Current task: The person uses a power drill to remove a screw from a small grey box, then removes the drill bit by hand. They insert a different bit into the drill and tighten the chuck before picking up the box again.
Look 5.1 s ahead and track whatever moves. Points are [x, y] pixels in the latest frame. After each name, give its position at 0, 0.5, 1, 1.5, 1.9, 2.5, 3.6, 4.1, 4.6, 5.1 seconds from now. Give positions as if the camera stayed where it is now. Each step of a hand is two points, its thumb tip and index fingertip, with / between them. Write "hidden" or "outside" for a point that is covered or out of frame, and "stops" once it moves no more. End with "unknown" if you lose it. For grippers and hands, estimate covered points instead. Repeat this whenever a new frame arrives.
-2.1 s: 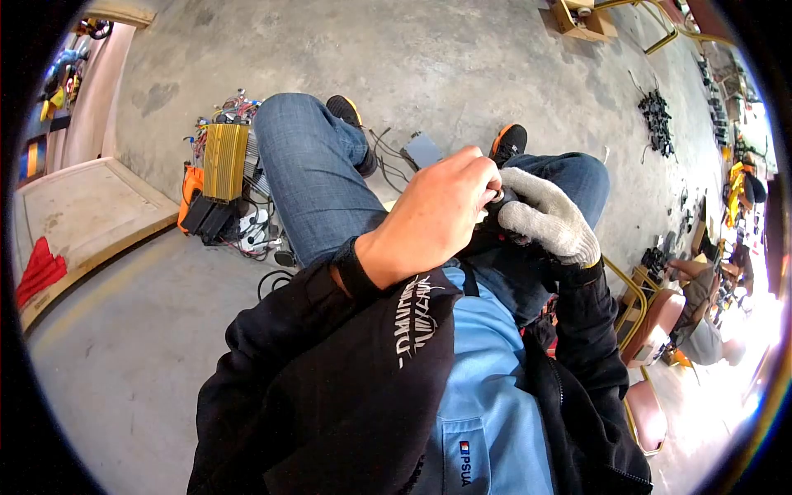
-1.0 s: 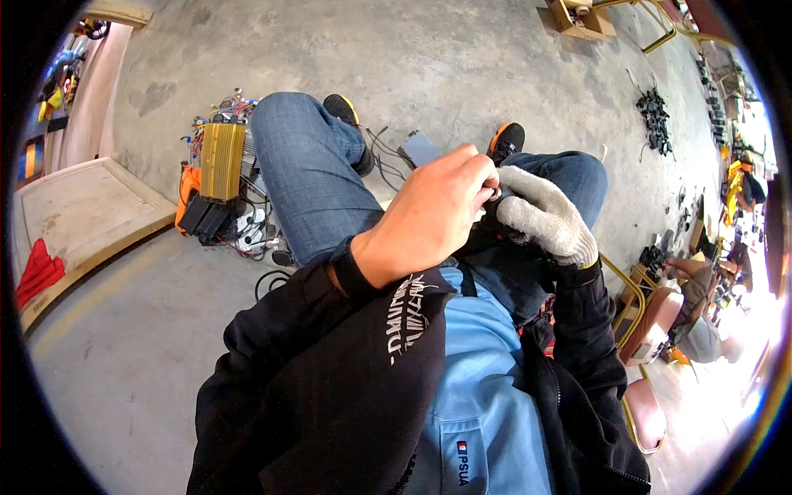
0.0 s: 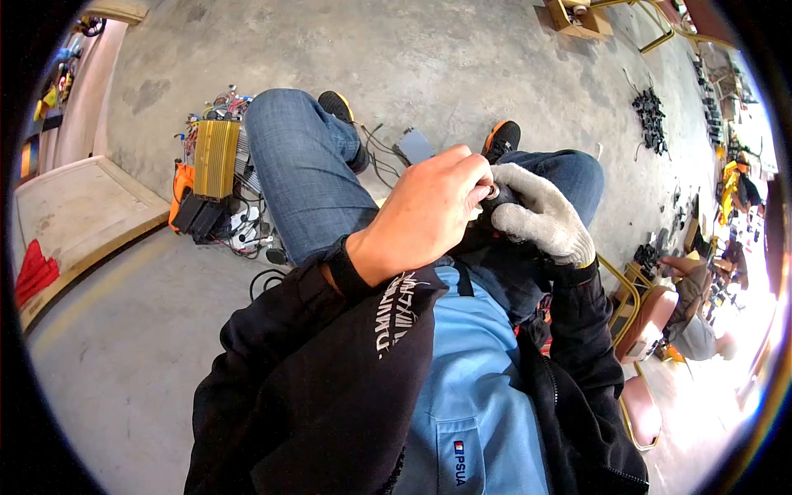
black cordless power drill: [494, 205] [498, 200] [498, 198] [495, 199] [497, 197] [501, 201] [494, 194] [492, 196] [464, 200] [442, 193]
right hand: [493, 220]/[480, 183] [488, 222]/[483, 181] [486, 220]/[485, 179] [490, 214]/[480, 187] [485, 215]/[482, 182] [481, 221]/[481, 186] [466, 208]/[483, 169] [470, 204]/[492, 177] [456, 211]/[470, 176] [440, 194]/[457, 171]

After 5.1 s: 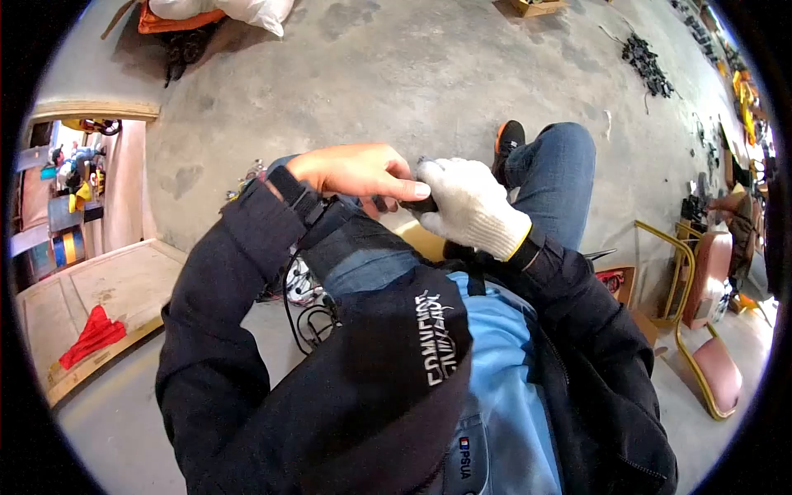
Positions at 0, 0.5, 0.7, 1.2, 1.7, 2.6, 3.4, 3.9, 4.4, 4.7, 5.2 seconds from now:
black cordless power drill: [422, 203] [470, 207] [472, 205] [472, 202] [480, 195] [461, 238] [475, 199] [485, 149] [472, 107] [511, 122] [518, 114]
left hand: [424, 193]/[407, 199] [385, 254]/[381, 250] [380, 251]/[374, 243] [383, 246]/[378, 233] [381, 209]/[372, 207] [412, 164]/[408, 159] [415, 197]/[392, 168] [475, 208]/[455, 191] [504, 194]/[500, 194] [469, 193]/[450, 188] [417, 152]/[405, 160]
right hand: [422, 205]/[431, 181] [398, 220]/[403, 209] [398, 215]/[401, 208] [398, 215]/[401, 209] [405, 196]/[406, 190] [418, 172]/[423, 164] [447, 163]/[455, 145] [455, 99]/[479, 85] [489, 158]/[469, 155] [501, 148]/[482, 135] [497, 130]/[495, 127]

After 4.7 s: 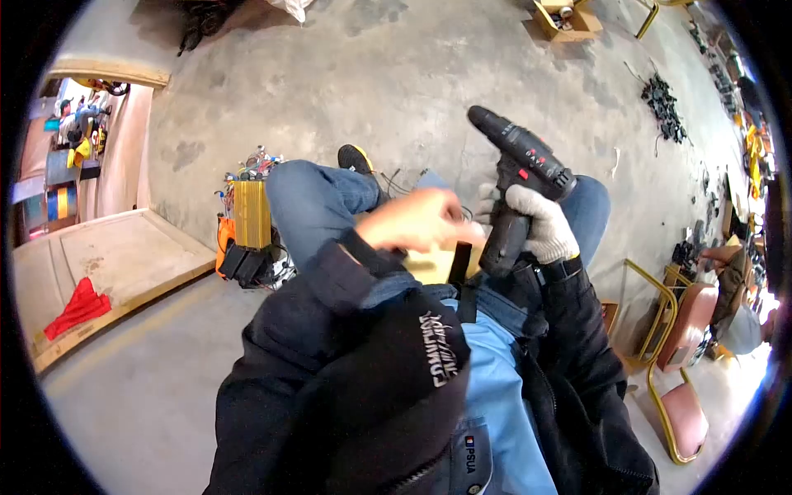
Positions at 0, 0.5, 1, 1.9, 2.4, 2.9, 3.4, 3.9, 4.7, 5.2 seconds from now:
black cordless power drill: [526, 165] [533, 152] [526, 154] [526, 148] [552, 147] [532, 174] [523, 187] [527, 187] [540, 187] [514, 199]
small grey box with cables: [431, 181] [431, 181] [436, 188] [464, 139] [479, 129] [473, 172] [468, 191] [468, 185] [461, 181] [447, 174]
left hand: [473, 230]/[454, 218] [423, 165]/[410, 171] [436, 179]/[426, 198] [468, 139]/[462, 137] [486, 127]/[477, 121] [451, 185]/[458, 155] [449, 171]/[455, 165] [464, 208]/[455, 171] [449, 194]/[439, 172] [441, 183]/[432, 164]
right hand: [513, 191]/[495, 171] [509, 166]/[508, 161] [500, 168]/[500, 169] [499, 168]/[500, 166] [522, 159]/[519, 155] [507, 201]/[501, 193] [504, 203]/[497, 198] [505, 198]/[496, 198] [509, 213]/[508, 179] [488, 236]/[488, 206]

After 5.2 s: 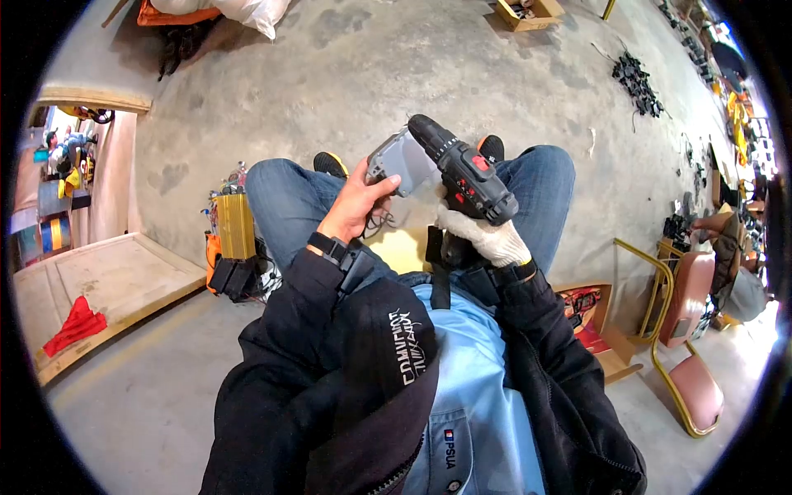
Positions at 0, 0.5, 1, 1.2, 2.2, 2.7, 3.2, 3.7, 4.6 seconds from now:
black cordless power drill: [467, 176] [464, 179] [442, 202] [445, 196] [438, 214] [468, 223] [477, 199] [473, 200] [440, 226]
small grey box with cables: [402, 162] [399, 161] [424, 140] [425, 134] [425, 144] [392, 153] [412, 128] [411, 129] [424, 139]
left hand: [398, 172]/[390, 156] [403, 172]/[390, 158] [411, 160]/[410, 155] [410, 158]/[410, 147] [418, 168]/[408, 144] [389, 164]/[385, 151] [412, 158]/[397, 134] [412, 162]/[393, 137] [425, 155]/[407, 137]
right hand: [444, 214]/[443, 187] [440, 219]/[439, 193] [433, 238]/[426, 213] [435, 230]/[429, 210] [421, 256]/[425, 226] [449, 230]/[434, 215] [450, 240]/[454, 207] [447, 242]/[450, 209] [430, 261]/[426, 237]

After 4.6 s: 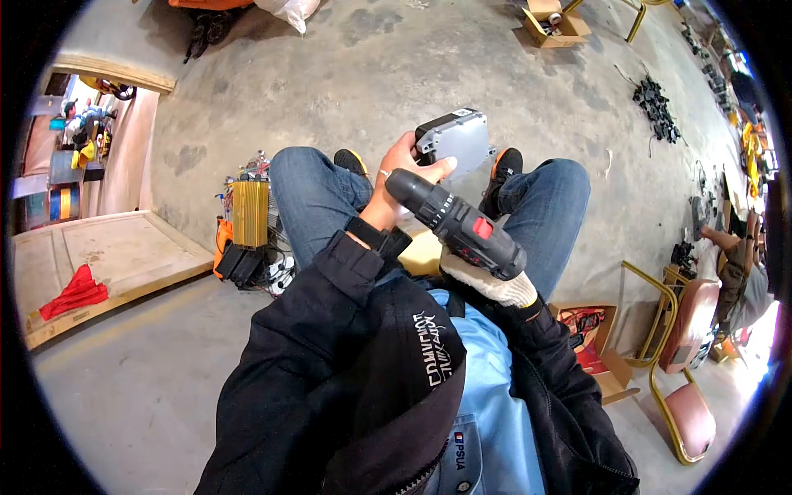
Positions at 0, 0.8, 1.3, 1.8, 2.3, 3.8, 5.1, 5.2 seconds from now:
black cordless power drill: [463, 229] [476, 215] [449, 243] [474, 213] [458, 233] [468, 223] [473, 221] [462, 233]
small grey box with cables: [454, 142] [463, 148] [461, 151] [461, 162] [453, 170] [453, 171] [471, 167] [472, 167]
left hand: [454, 157]/[436, 139] [457, 170]/[436, 147] [451, 170]/[431, 146] [443, 182]/[433, 160] [439, 184]/[429, 165] [439, 184]/[429, 161] [450, 182]/[443, 154] [458, 185]/[444, 152]
right hand: [450, 262]/[448, 238] [453, 255]/[461, 227] [451, 280]/[444, 251] [453, 254]/[460, 223] [445, 273]/[446, 248] [453, 265]/[452, 235] [452, 259]/[452, 233] [449, 271]/[448, 241]

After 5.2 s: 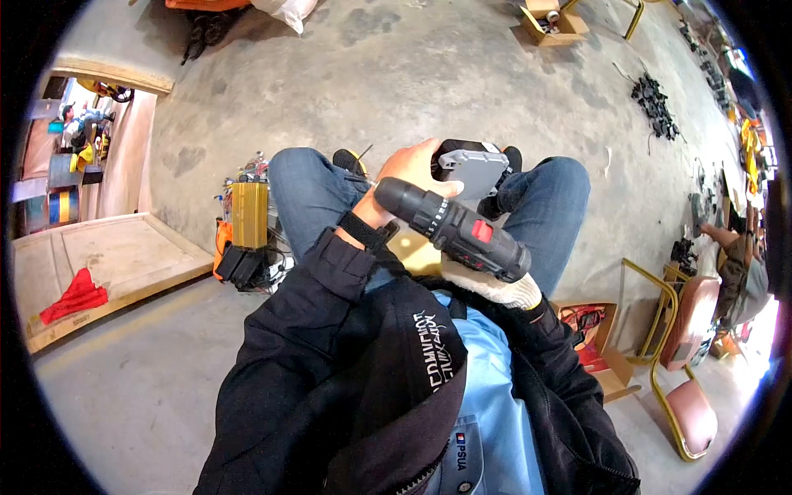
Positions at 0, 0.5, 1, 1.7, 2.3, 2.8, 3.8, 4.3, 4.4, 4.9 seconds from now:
black cordless power drill: [462, 233] [482, 209] [497, 204] [496, 196] [470, 201] [461, 198] stops
small grey box with cables: [471, 166] [471, 156] [447, 138] [421, 149] [418, 142] [417, 140] stops
left hand: [457, 184]/[443, 151] [437, 178]/[437, 156] [437, 173]/[426, 150] [422, 162]/[409, 138] [420, 166]/[410, 145] [419, 166]/[406, 143] [412, 164]/[398, 142] stops
right hand: [449, 271]/[448, 241] [457, 252]/[461, 217] [465, 246]/[467, 219] [468, 234]/[471, 207] [449, 234]/[458, 213] [445, 234]/[451, 214] stops

